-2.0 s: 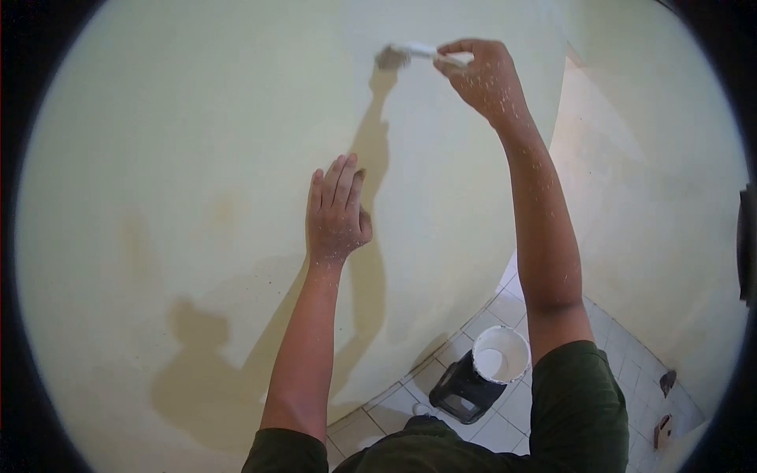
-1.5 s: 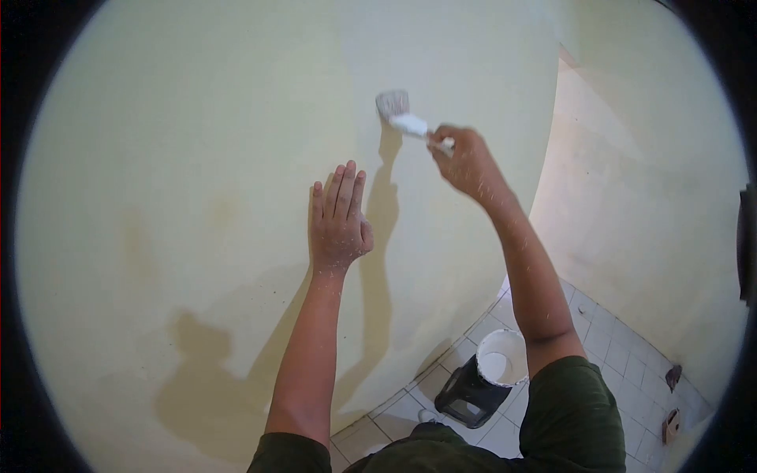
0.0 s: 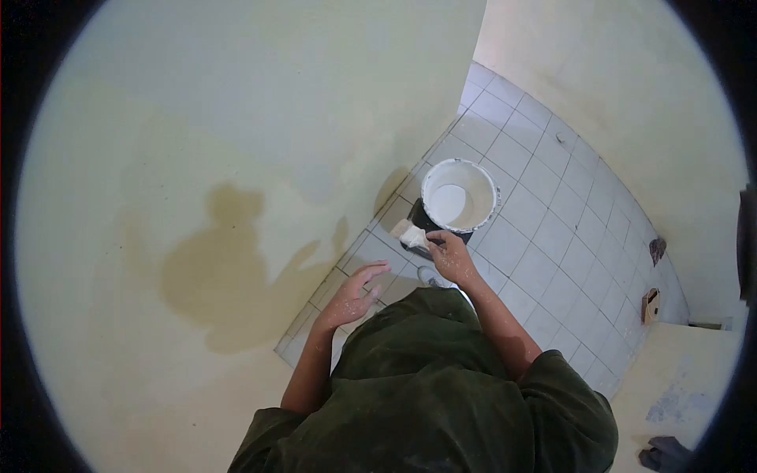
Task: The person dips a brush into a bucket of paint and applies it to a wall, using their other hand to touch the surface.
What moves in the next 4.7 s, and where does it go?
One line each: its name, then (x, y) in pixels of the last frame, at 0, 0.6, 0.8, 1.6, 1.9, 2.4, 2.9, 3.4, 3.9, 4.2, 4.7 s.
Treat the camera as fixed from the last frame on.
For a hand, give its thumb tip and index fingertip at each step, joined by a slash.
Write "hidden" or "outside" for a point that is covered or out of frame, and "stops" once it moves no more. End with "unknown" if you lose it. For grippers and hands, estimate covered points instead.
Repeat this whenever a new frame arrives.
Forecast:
white paint brush: (415, 238) (483, 200) (473, 198) (455, 205) (453, 206) (461, 204) (476, 220) (477, 208) (472, 216) stops
left hand: (380, 291)/(388, 269) (439, 239)/(444, 222) (448, 228)/(451, 212) (454, 241)/(457, 226) (453, 242)/(455, 229) (455, 242)/(458, 228) (462, 243)/(464, 229) (479, 240)/(479, 226) stops
right hand: (429, 245)/(429, 238) (485, 204)/(487, 198) (477, 200)/(480, 202) (458, 204)/(461, 206) (453, 205)/(458, 207) (464, 210)/(465, 215) (479, 232)/(481, 235) (485, 230)/(488, 231) (479, 235)/(478, 231) (481, 234)/(479, 234) (477, 236)/(479, 239)

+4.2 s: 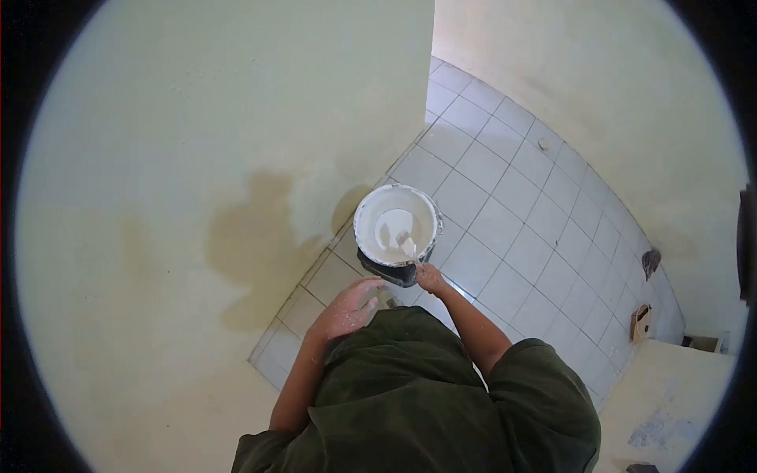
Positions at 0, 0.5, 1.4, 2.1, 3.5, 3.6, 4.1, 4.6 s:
left hand: (377, 304)/(382, 284) (373, 304)/(379, 286) (375, 302)/(383, 283) (350, 311)/(354, 290) unknown
right hand: (418, 271)/(417, 271) (414, 273)/(417, 275) (418, 269)/(418, 274) (395, 274)/(394, 268) unknown

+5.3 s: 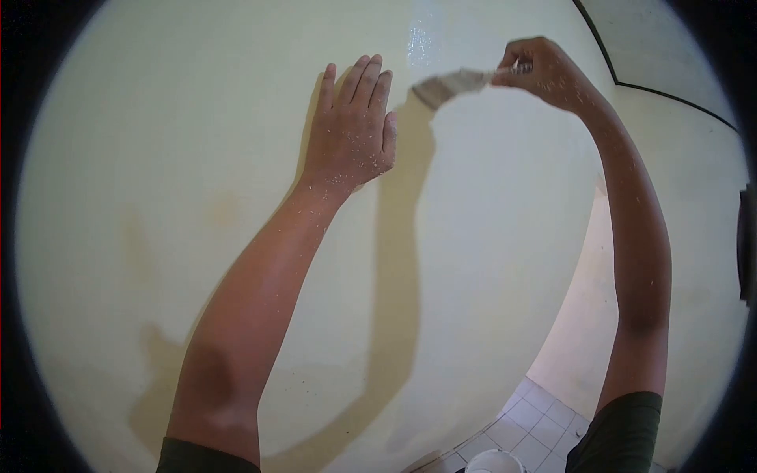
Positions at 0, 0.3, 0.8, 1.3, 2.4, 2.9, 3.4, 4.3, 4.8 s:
white paint brush: (468, 80) outside (468, 139) (487, 31) (476, 45) (486, 18) (484, 41) (470, 76) (467, 60)
left hand: (386, 112)/(386, 73) (399, 96)/(404, 58) (397, 96)/(403, 58) unknown
right hand: (498, 82)/(510, 77) outside (504, 138)/(509, 129) (516, 30)/(525, 31) (503, 36)/(516, 30) (509, 19)/(520, 22) (514, 34)/(529, 34) (501, 67)/(514, 61) outside

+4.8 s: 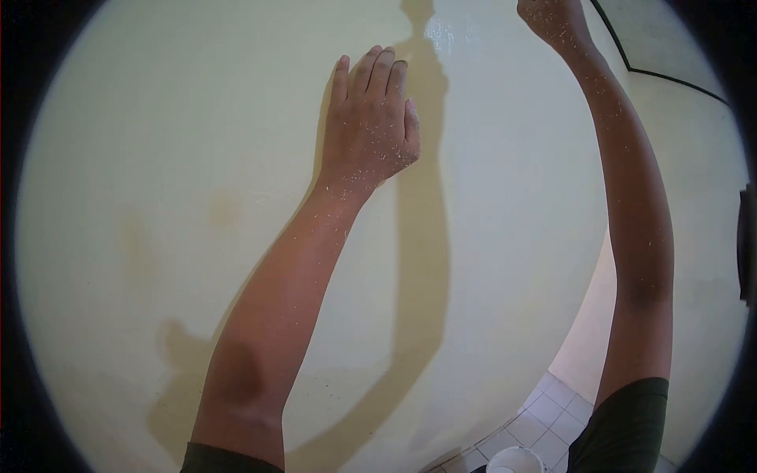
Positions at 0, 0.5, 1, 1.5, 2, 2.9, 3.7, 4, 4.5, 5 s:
white paint brush: (471, 60) (467, 44) (462, 29) (442, 172) (445, 178) (453, 60) outside (450, 90) (511, 79) (521, 77)
left hand: (403, 102)/(400, 64) (399, 96)/(395, 62) (401, 95)/(398, 60) (377, 139)/(385, 105) (365, 153)/(376, 119) (382, 134)/(380, 95) (388, 129)/(385, 87) (386, 132)/(390, 92) (387, 130)/(393, 92) (399, 133)/(409, 93)
right hand: outside (492, 9)/(489, 10) (489, 29)/(494, 29) (480, 165)/(472, 154) (473, 183)/(479, 177) (478, 62)/(490, 60) outside (478, 83)/(500, 79) (536, 79)/(555, 73) (544, 73)/(562, 74)

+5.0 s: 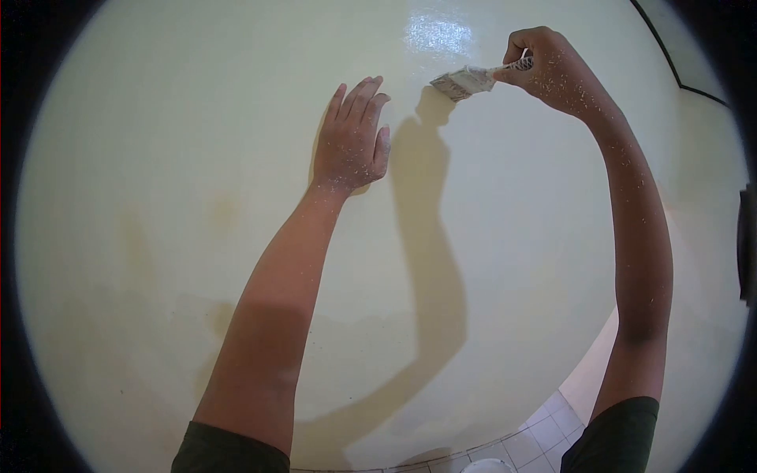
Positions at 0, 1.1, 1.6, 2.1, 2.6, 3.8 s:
white paint brush: (477, 78) (473, 90) (484, 30) (502, 73) (509, 48) (485, 38)
right hand: (498, 72)/(518, 71) (498, 77)/(514, 69) (508, 29)/(522, 30) (526, 64)/(540, 61) (527, 48)/(541, 51) (504, 38)/(512, 43)

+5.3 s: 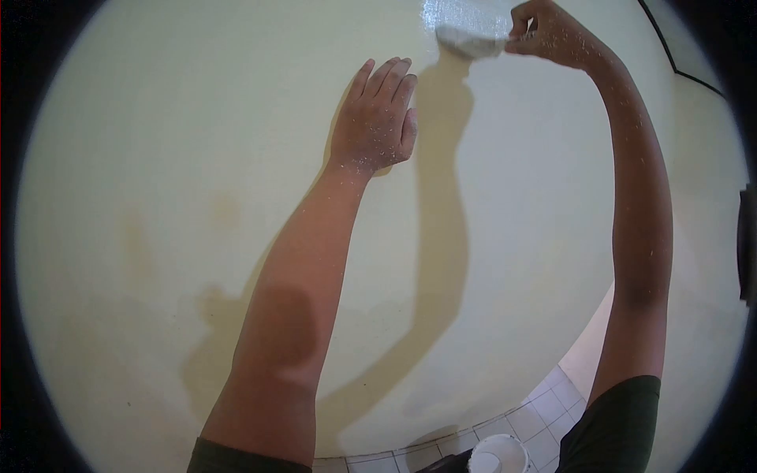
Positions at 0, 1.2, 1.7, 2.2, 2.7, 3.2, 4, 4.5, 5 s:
white paint brush: (481, 46) outside (452, 22) (468, 176) (460, 2) (456, 6) (476, 111) outside (447, 14)
right hand: (513, 45)/(524, 42) outside (477, 17)/(491, 6) (495, 165)/(505, 150) outside (481, 1)/(499, 3) (504, 101)/(527, 88) outside (470, 19)/(487, 19)

